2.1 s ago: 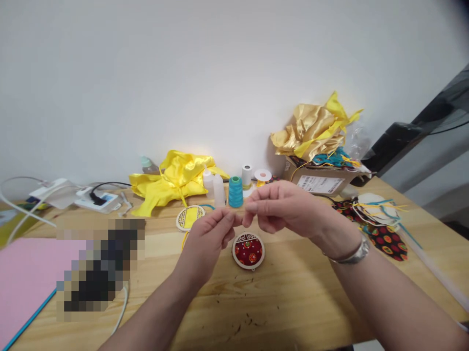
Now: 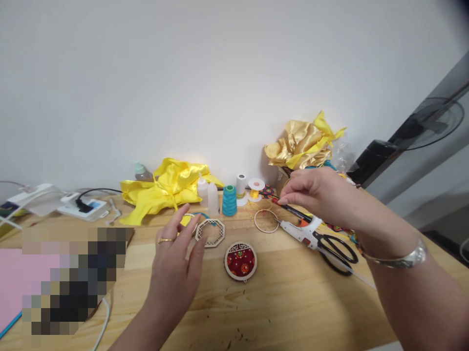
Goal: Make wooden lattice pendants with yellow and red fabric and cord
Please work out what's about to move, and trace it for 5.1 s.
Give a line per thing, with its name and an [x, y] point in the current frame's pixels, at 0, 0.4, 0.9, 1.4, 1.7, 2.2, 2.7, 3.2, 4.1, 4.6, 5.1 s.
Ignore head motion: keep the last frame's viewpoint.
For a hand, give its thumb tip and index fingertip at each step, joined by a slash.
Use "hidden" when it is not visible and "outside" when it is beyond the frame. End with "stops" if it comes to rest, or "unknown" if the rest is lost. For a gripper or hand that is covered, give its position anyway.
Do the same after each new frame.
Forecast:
thin yellow thread: [270, 207] [252, 218] [250, 221] [250, 220] [250, 220] [249, 222] [245, 221] [247, 234] [242, 253] [236, 256] [233, 252]
left hand: [207, 235]/[207, 216] [247, 228]/[255, 217] [244, 224]/[251, 233] [245, 226]/[254, 224] [243, 227]/[251, 233] [237, 231]/[244, 239] [237, 223]/[244, 210] [241, 247]/[245, 263] [247, 254]/[250, 268] [238, 258]/[241, 262] [233, 253]/[237, 257]
right hand: [279, 199]/[283, 206] [258, 219]/[261, 230] [255, 218]/[258, 226] [254, 218]/[257, 227] [255, 217]/[260, 226] [259, 210]/[263, 218] [250, 217]/[256, 227] [253, 220]/[259, 231] [248, 242]/[252, 258] [300, 227]/[300, 235] [334, 242]/[335, 249]

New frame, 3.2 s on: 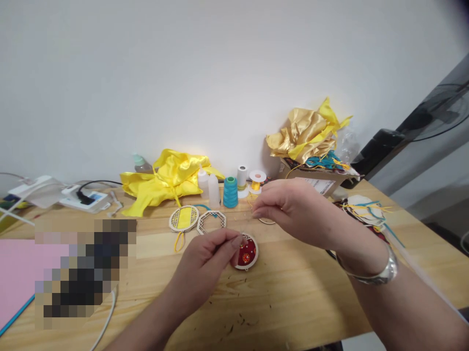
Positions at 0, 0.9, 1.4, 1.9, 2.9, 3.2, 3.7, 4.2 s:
black-handled scissors: [329, 253] [329, 253] [331, 245] [331, 242] [290, 237] [266, 234] [267, 226] [270, 230]
thin yellow thread: [247, 224] [242, 243] [237, 247] [233, 243] [241, 245] [246, 250] [246, 245] [248, 243]
left hand: [241, 237]/[246, 253] [247, 244]/[251, 257] [238, 248]/[241, 252] [233, 243]/[237, 248] [239, 249]/[246, 245] [245, 256]/[257, 254] [246, 257]/[258, 263] [228, 251]/[230, 224]
right hand: [253, 210]/[259, 221] [249, 233]/[253, 248] [301, 218]/[301, 226] [334, 233]/[335, 239] unknown

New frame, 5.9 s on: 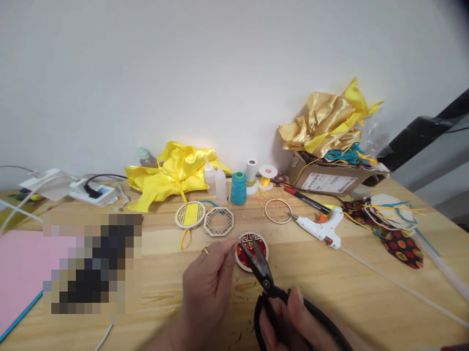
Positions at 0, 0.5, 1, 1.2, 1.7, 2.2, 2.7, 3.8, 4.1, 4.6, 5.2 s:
black-handled scissors: hidden hidden [297, 284] [312, 271] [356, 264] stops
thin yellow thread: [237, 244] [243, 245] [240, 247] [236, 246] [240, 246] [244, 247] [251, 256] [254, 256] [252, 257] [288, 210] [265, 278]
white hot glue gun: [322, 228] [322, 228] [322, 228] [322, 228] [318, 223] [322, 219] stops
left hand: [234, 250]/[240, 241] [236, 259]/[246, 247] [239, 256]/[245, 248] [235, 252]/[243, 245] [239, 254]/[244, 246] [244, 250]/[250, 249] [255, 261]/[265, 262] [251, 256]/[255, 269] [254, 260]/[260, 280] [214, 244]/[209, 217] [263, 266]/[266, 284]

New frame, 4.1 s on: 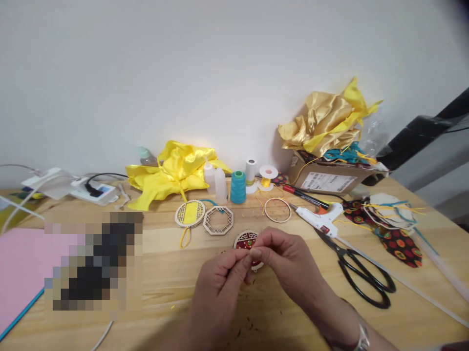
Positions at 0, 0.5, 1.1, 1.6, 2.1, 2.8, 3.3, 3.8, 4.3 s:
thin yellow thread: [251, 254] [287, 209] [263, 275] [250, 287] [247, 284] [255, 266] [255, 252] [246, 255] [247, 258]
left hand: [253, 258]/[258, 277] [213, 242]/[208, 215] [261, 263]/[265, 282] [245, 247]/[251, 252] [246, 247]/[246, 250] [256, 258]/[258, 273] [252, 260]/[253, 277] [245, 250]/[248, 258] [247, 253]/[248, 260]
right hand: [250, 251]/[257, 257] [296, 208]/[296, 212] [266, 285]/[269, 304] [250, 325]/[261, 329] [245, 336]/[261, 335] [281, 254]/[269, 248] [267, 242]/[263, 251] [329, 245]/[325, 241] [371, 283]/[361, 267]

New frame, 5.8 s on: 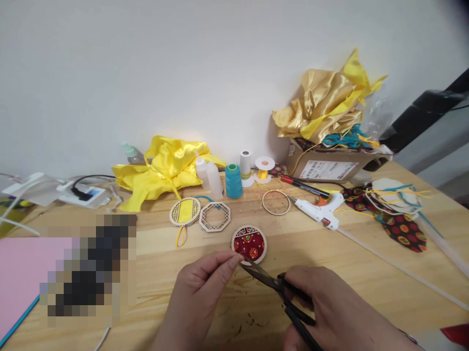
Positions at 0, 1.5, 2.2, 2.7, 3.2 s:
black-handled scissors: [286, 294] hidden [353, 277] stops
thin yellow thread: [242, 259] [235, 250] [235, 271] [243, 266] [244, 272]
left hand: [242, 258]/[244, 256] [207, 235]/[236, 242] [207, 242]/[244, 247] [245, 268]/[250, 254] [250, 277]/[258, 286]

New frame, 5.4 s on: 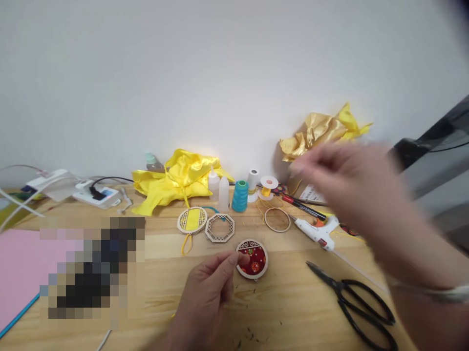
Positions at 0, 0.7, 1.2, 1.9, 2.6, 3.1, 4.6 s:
thin yellow thread: [262, 213] [249, 241] [240, 261] [242, 263] [241, 249] [247, 252] [252, 253]
left hand: [241, 253]/[246, 259] [250, 246]/[253, 254] [241, 244]/[248, 251] [241, 245]/[241, 248] [244, 247]/[240, 250] [246, 250]/[246, 257] [253, 259]/[256, 264]

